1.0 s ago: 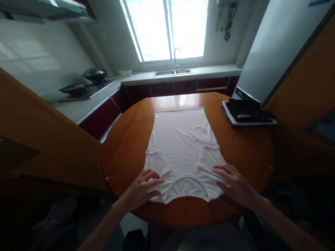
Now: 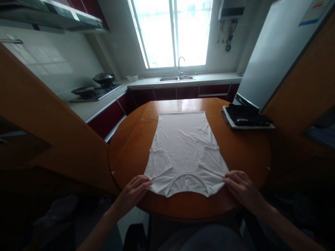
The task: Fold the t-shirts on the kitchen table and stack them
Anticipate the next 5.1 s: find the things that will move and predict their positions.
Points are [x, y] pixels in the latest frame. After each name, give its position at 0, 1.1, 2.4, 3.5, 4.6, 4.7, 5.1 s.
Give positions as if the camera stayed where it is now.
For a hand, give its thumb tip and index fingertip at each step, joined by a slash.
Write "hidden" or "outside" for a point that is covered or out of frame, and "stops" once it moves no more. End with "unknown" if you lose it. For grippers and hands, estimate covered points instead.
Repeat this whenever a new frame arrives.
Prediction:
white t-shirt: [185, 151] [185, 144] [184, 141] [183, 140] [184, 139] [184, 139] [186, 155]
left hand: [146, 187]/[153, 184] [150, 149]/[150, 149] [162, 136]/[164, 134] [171, 145]/[170, 138] [147, 159]/[152, 160] [147, 159]/[152, 161] [137, 179]/[143, 180]
right hand: [229, 183]/[222, 182] [217, 143]/[218, 145] [206, 132]/[206, 131] [200, 141]/[203, 134] [220, 155]/[217, 156] [221, 155]/[218, 157] [237, 169]/[236, 172]

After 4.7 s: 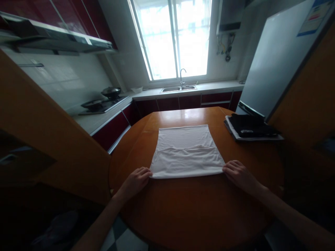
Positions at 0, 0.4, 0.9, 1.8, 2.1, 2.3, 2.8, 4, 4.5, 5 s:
white t-shirt: [186, 153] [188, 172] [186, 170] [187, 162] [186, 162] [185, 161] stops
left hand: [147, 176]/[153, 177] [135, 202]/[141, 203] [140, 163]/[143, 163] [154, 147]/[155, 149] [153, 148]/[155, 149] [154, 148]/[155, 148] [167, 160]/[167, 152] [187, 158]/[186, 149] [186, 156]/[186, 148] [187, 158]/[188, 151]
right hand: [226, 171]/[223, 174] [245, 191]/[245, 195] [224, 147]/[223, 148] [210, 141]/[209, 142] [210, 139]/[210, 140] [210, 139]/[210, 140] [204, 157]/[204, 148] [192, 153]/[193, 144] [207, 144]/[210, 138] [209, 149]/[210, 150]

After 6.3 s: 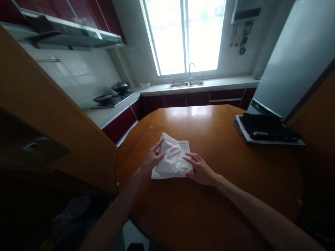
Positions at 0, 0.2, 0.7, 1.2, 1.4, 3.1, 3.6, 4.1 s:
white t-shirt: [172, 158] [170, 160] [171, 160] [172, 160] [172, 161] [171, 160] [206, 135] [278, 140]
left hand: [167, 152]/[163, 139] [163, 159]/[159, 146] [159, 162]/[157, 149] [169, 158]/[169, 148] unknown
right hand: [188, 173]/[183, 158] [188, 177]/[178, 167] [188, 177]/[178, 172] [183, 188]/[176, 173] [178, 161]/[175, 152] unknown

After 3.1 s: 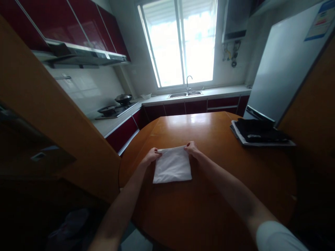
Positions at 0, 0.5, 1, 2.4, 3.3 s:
white t-shirt: [173, 165] [206, 138] [271, 140] [271, 125] [271, 125]
left hand: [165, 154]/[161, 152] [190, 134]/[185, 128] [253, 131]/[247, 125] [219, 129]/[217, 124] [193, 170]/[194, 159]

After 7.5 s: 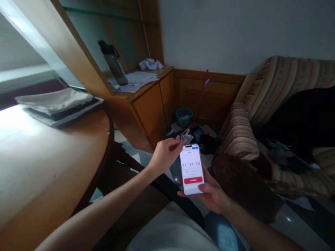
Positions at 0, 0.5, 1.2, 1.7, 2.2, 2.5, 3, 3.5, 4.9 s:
smartphone: [192, 169] [195, 168] [196, 167] [196, 167] [196, 168] [197, 167] [198, 168] [198, 169] [244, 180]
left hand: [184, 143]/[186, 146] [185, 147]/[191, 140] [185, 147]/[191, 139] [186, 148]/[192, 140] [187, 147]/[193, 139] [187, 147]/[193, 139] [188, 148]/[194, 141] [188, 148]/[194, 142] [100, 219]/[109, 208]
right hand: [199, 189]/[193, 160] [201, 189]/[196, 159] [201, 184]/[194, 160] [201, 178]/[195, 159] [199, 188]/[194, 162] [199, 188]/[195, 162] [203, 190]/[197, 163] [202, 194]/[197, 162] [188, 159]/[186, 157]

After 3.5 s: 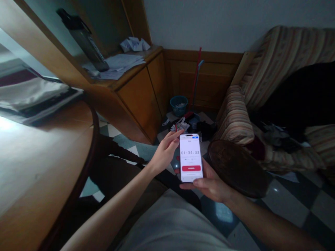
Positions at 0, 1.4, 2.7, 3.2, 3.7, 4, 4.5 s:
white t-shirt: [30, 91] [30, 91] [30, 91] [30, 91] [30, 91] [30, 91] [30, 99]
smartphone: [191, 158] [238, 165] hidden hidden hidden hidden hidden
left hand: [179, 138]/[186, 131] [84, 221]/[97, 207] unknown
right hand: [195, 185]/[189, 151] [181, 148]/[180, 147] outside outside outside outside outside

